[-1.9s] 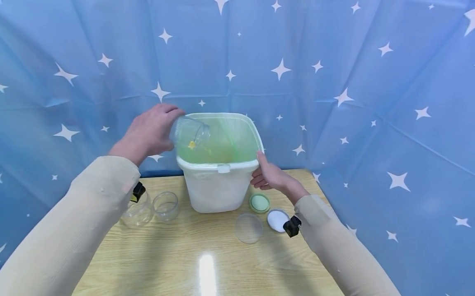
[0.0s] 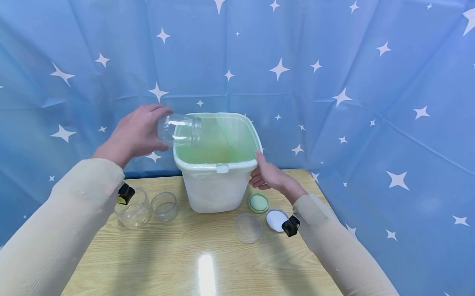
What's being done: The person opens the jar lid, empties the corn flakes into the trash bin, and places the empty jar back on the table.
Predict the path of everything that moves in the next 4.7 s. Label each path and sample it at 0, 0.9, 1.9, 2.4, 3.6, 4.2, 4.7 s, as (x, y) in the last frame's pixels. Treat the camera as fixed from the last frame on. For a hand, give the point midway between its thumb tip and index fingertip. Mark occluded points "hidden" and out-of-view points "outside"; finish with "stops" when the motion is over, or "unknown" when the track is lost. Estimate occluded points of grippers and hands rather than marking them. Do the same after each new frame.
clear plastic jar: (179, 131) (166, 131) (121, 141) (89, 163) (89, 214) (94, 216) hidden
left hand: (175, 130) (166, 135) (126, 147) (96, 169) (96, 221) (102, 220) unknown

